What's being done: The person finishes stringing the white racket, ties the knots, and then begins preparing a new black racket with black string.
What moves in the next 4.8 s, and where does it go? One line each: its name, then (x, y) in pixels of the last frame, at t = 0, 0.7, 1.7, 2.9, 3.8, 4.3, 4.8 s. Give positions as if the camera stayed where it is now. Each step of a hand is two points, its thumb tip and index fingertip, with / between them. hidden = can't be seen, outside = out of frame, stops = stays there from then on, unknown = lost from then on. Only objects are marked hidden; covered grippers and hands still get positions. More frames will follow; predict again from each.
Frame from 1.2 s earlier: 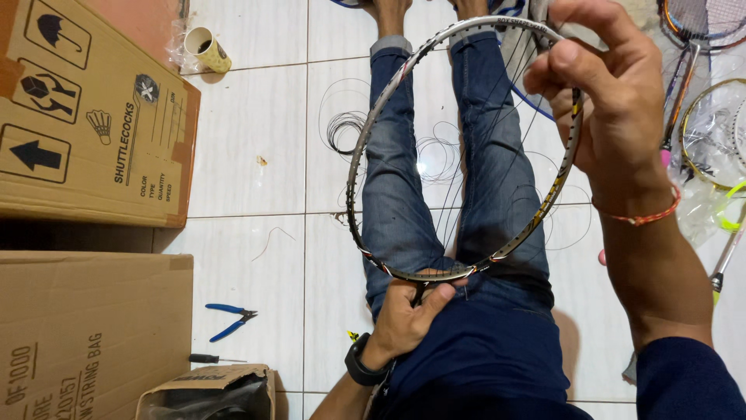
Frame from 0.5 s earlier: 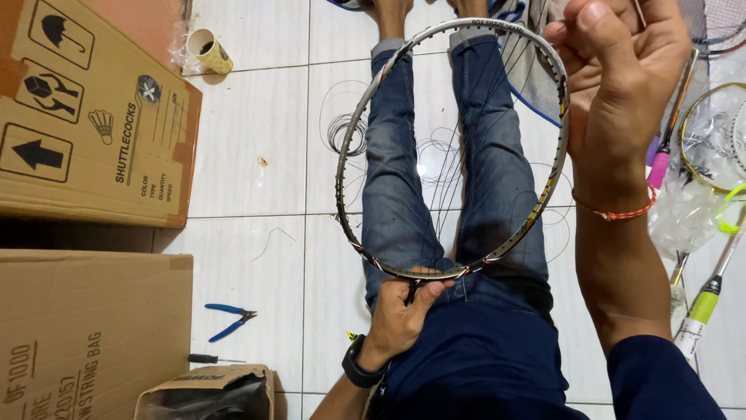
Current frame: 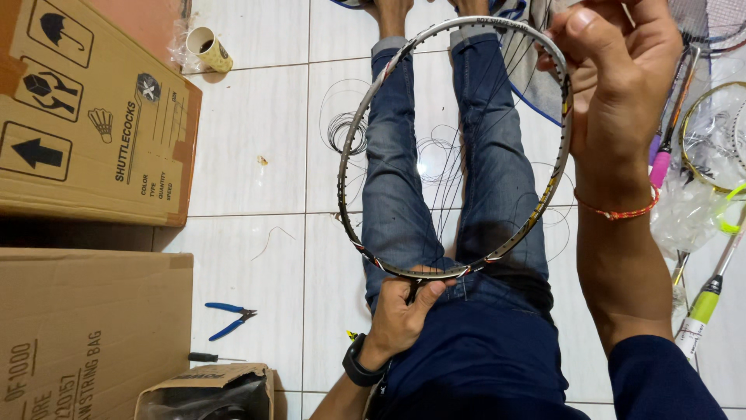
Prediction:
white and black badminton racket: (453, 152) (463, 126) (448, 77) (462, 77) (403, 77) (334, 71) (299, 81)
black racket string: (490, 128) (496, 95) (446, 137) (448, 149) (422, 123) (422, 154) (433, 161)
left hand: (440, 282)/(453, 282) (452, 247)/(467, 251) (448, 219)/(439, 250) (466, 234)/(463, 245) (419, 211)/(418, 215) (374, 211)/(391, 208) (354, 205)/(366, 208)
right hand: (575, 15)/outside (540, 27)/outside (466, 185)/(463, 176) (470, 217)/(463, 225) (460, 209)/(449, 216) (531, 149)/(528, 136) (565, 141)/(554, 158)

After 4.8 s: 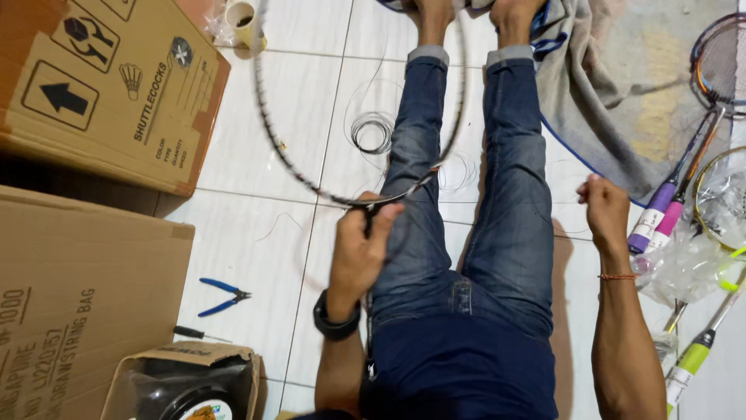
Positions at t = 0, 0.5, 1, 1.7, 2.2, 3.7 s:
white and black badminton racket: (361, 70) (464, 84) (405, 79) (431, 81) (454, 89) (494, 156)
black racket string: (455, 173) (467, 154) (459, 171) (456, 148) (462, 157) (529, 164)
left hand: (392, 203)/(400, 208) (457, 214)/(456, 221) (421, 205)/(422, 213) (435, 210)/(431, 201) (447, 222)/(456, 217) (461, 290)/(462, 288)
right hand: (591, 175)/(576, 190) (466, 228)/(456, 233) (531, 176)/(527, 164) (520, 203)/(506, 175) (471, 240)/(467, 239) (592, 122)/(594, 128)

